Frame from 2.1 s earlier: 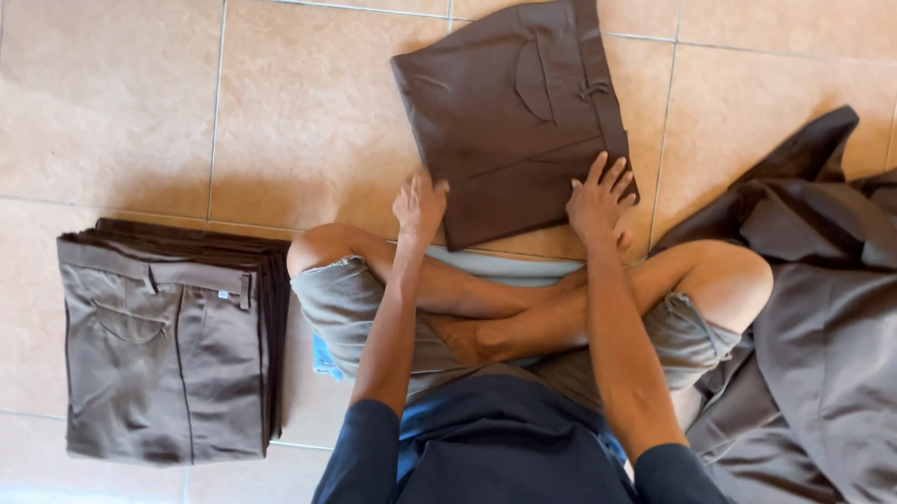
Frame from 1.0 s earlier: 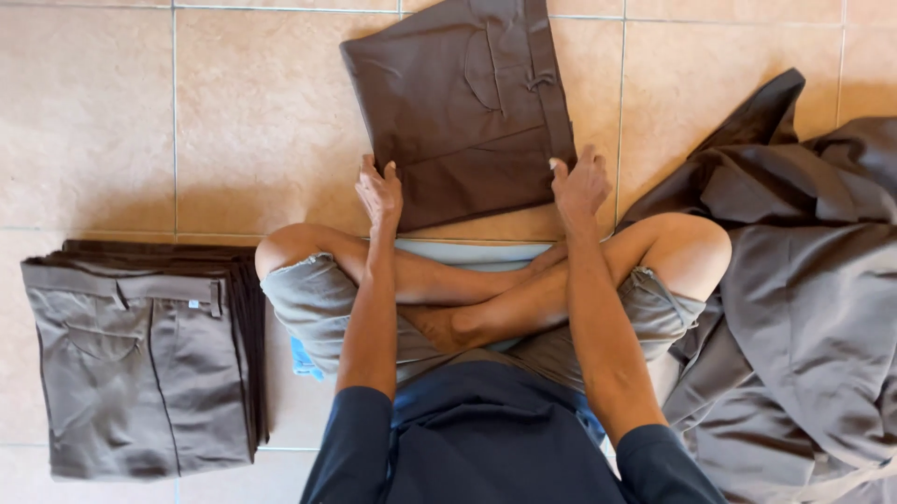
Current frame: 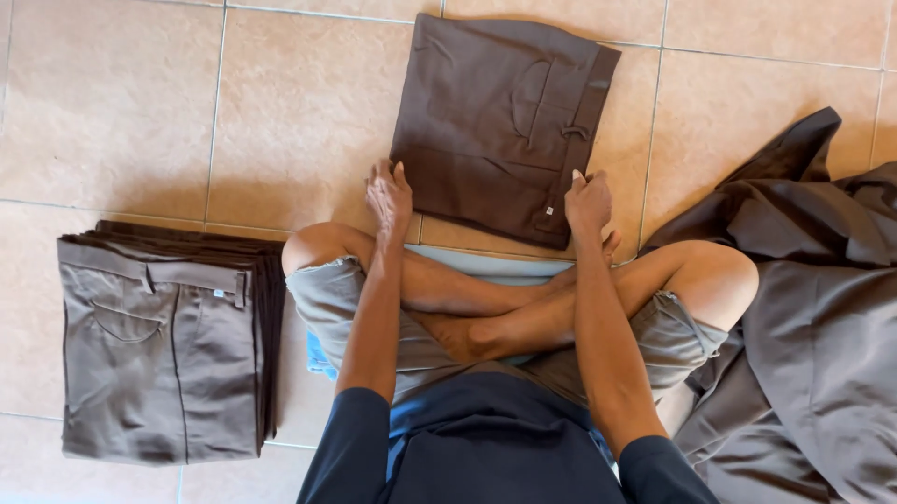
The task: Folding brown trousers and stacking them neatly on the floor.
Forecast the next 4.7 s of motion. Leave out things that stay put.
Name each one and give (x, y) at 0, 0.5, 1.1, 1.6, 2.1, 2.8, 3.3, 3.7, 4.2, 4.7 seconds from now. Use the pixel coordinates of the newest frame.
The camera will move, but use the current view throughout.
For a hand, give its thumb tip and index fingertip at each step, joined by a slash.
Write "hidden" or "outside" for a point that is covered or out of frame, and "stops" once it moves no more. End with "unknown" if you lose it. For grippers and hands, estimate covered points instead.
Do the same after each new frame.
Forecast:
left hand: (403, 168)/(397, 171) (485, 193)/(469, 150) (548, 225)/(546, 189) (550, 233)/(551, 198) (432, 179)/(414, 146) (403, 159)/(389, 150) (418, 168)/(404, 146) (425, 170)/(413, 146) (421, 156)/(410, 133) (409, 141)/(394, 133)
right hand: (578, 175)/(589, 181) (555, 157)/(568, 129) (570, 100)/(592, 73) (564, 189)/(580, 190) (581, 168)/(590, 175) (570, 160)/(585, 162) (552, 156)/(575, 131) (551, 155)/(573, 132) (553, 152)/(572, 130) (559, 148)/(588, 140)

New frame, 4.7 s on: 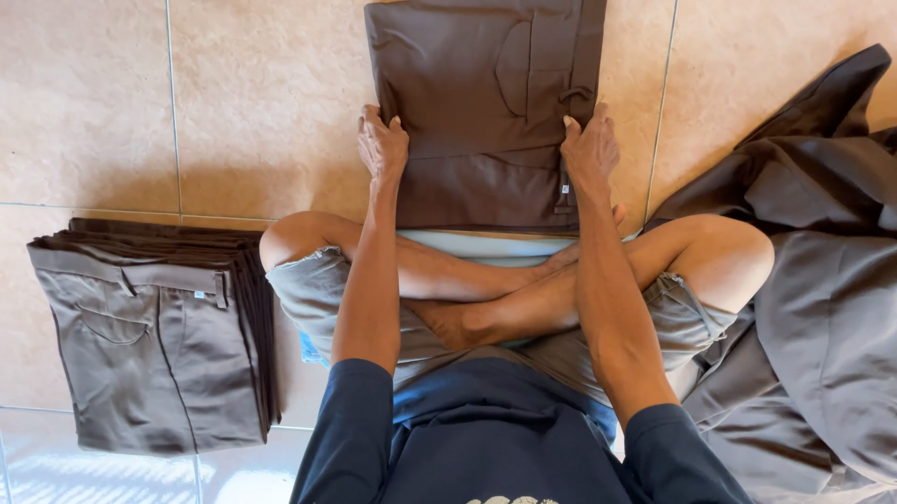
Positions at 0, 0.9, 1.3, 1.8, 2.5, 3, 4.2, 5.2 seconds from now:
brown trousers: (485, 115) (487, 108) (398, 107) outside outside (121, 503) hidden hidden
left hand: (397, 120)/(379, 112) (395, 109)/(373, 96) (308, 133)/(297, 131) outside outside outside (750, 167)/(759, 87) (893, 389)/(894, 320)
right hand: (567, 119)/(601, 107) (576, 108)/(589, 100) (524, 67)/(530, 54) (109, 151)/(92, 142) (93, 418)/(91, 406) (138, 394)/(134, 378) outside (819, 401)/(827, 403)

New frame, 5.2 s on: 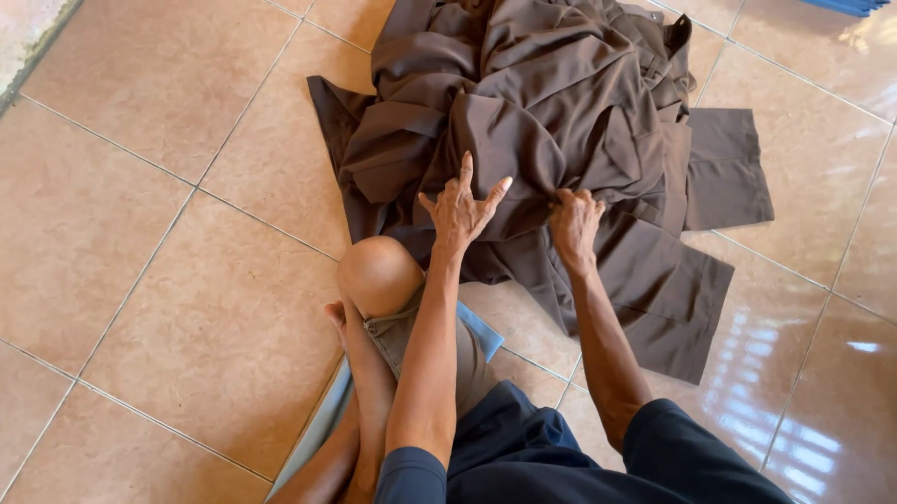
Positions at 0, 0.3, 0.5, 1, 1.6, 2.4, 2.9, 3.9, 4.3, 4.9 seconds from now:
brown trousers: (561, 147) (544, 142) (538, 141) (512, 151) (314, 234) (184, 455) outside outside outside (202, 476)
left hand: (508, 182)/(468, 156) (520, 180)/(470, 155) (516, 194)/(476, 157) (448, 209)/(447, 183) (222, 328)/(208, 320) (237, 484)/outside outside outside outside outside
right hand: (551, 203)/(554, 197) (522, 222)/(522, 219) (499, 239)/(496, 232) (499, 222)/(542, 166) (310, 253)/(285, 223) (284, 412)/(272, 351) (179, 454)/(168, 458) (302, 420)/(283, 404) (210, 503)/(216, 488) (258, 416)/(285, 386)

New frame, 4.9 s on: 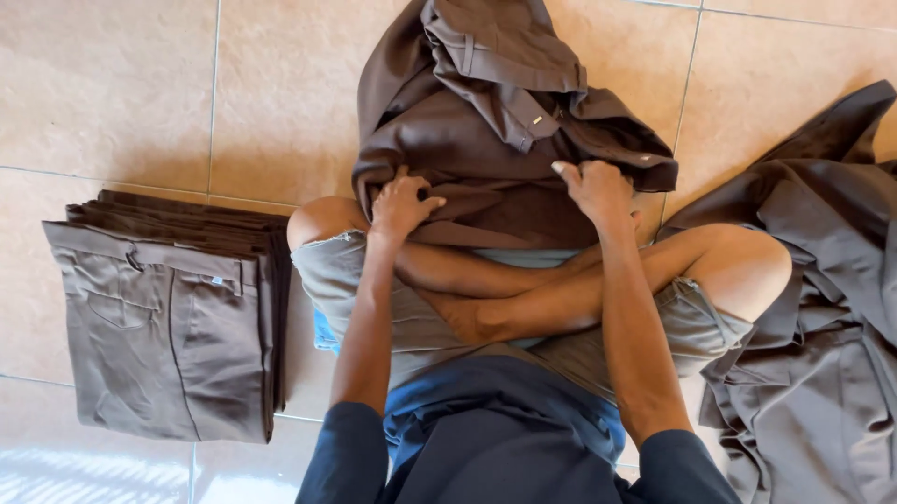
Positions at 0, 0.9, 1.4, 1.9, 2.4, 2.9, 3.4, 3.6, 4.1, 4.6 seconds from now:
brown trousers: (491, 133) (492, 136) (501, 122) (502, 126) (496, 131) (501, 140) (503, 133) (494, 132) (483, 158) (469, 147)
left hand: (441, 205)/(428, 192) (428, 197)/(426, 210) (531, 143)/(522, 107) (522, 200)/(499, 163) (559, 224)/(545, 157) (464, 156)/(462, 150) (376, 148)/(382, 149) (371, 109)/(373, 101) (569, 164)/(591, 156) (526, 129)/(518, 116)
right hand: (561, 162)/(577, 171) (534, 159)/(528, 145) (647, 96)/(596, 100) (574, 158)/(577, 141) (575, 227)/(573, 201) (573, 179)/(572, 145) (634, 205)/(635, 184) (613, 195)/(639, 198) (604, 200)/(599, 186) (498, 248)/(493, 230)

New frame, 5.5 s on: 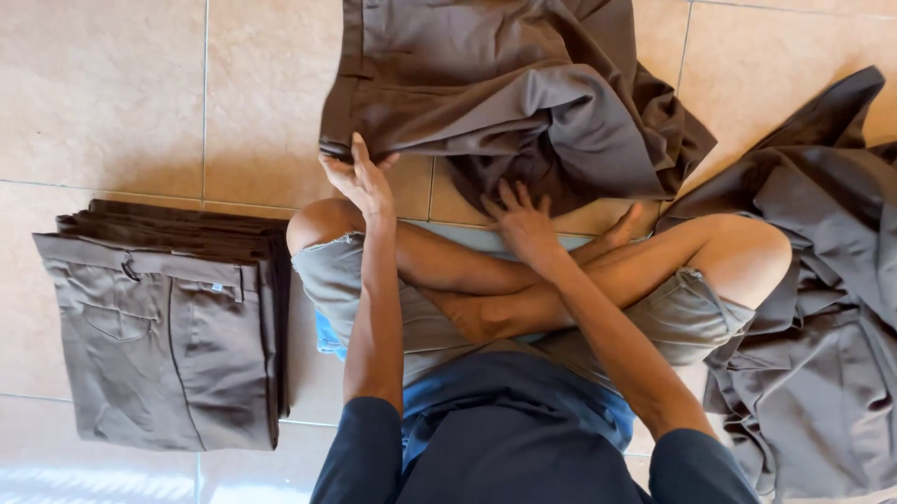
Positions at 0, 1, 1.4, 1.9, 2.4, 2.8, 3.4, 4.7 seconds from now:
brown trousers: (519, 91) (533, 100) (528, 101) (518, 116) (514, 105) (512, 101) (513, 108) (438, 85)
left hand: (354, 134)/(326, 135) (340, 141)/(332, 143) (324, 133)/(315, 134) (312, 126)/(296, 135) (301, 134)/(292, 145) (307, 135)/(300, 139) (534, 168)/(520, 128) (283, 70)/(277, 46)
right hand: (500, 217)/(494, 187) (621, 136)/(612, 119) (643, 117)/(635, 97) (576, 201)/(585, 186) (619, 140)/(611, 140) (636, 136)/(625, 133) (619, 134)/(611, 129) (590, 132)/(595, 111)

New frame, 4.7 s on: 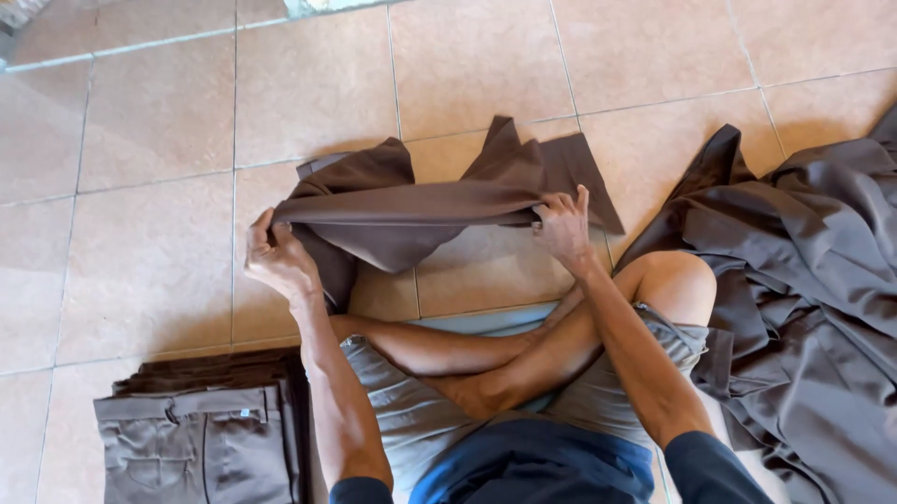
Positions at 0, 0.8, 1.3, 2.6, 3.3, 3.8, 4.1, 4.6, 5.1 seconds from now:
brown trousers: (399, 213) (376, 200) (409, 235) (400, 224) (393, 227) (388, 214) (371, 148) (402, 211) (410, 204)
left hand: (278, 226)/(272, 210) (223, 211)/(220, 196) (293, 310)/(290, 294) (426, 290)/(413, 271) (422, 291)/(419, 270) (375, 240)/(373, 230) (297, 184)/(284, 168) (401, 264)/(395, 255) (416, 269)/(414, 257)
right hand: (539, 223)/(536, 206) (611, 162)/(604, 139) (553, 268)/(548, 254) (569, 222)/(580, 219) (622, 162)/(626, 164) (645, 120)/(652, 125) (635, 112)/(646, 110) (589, 209)/(603, 207) (587, 196)/(597, 203)

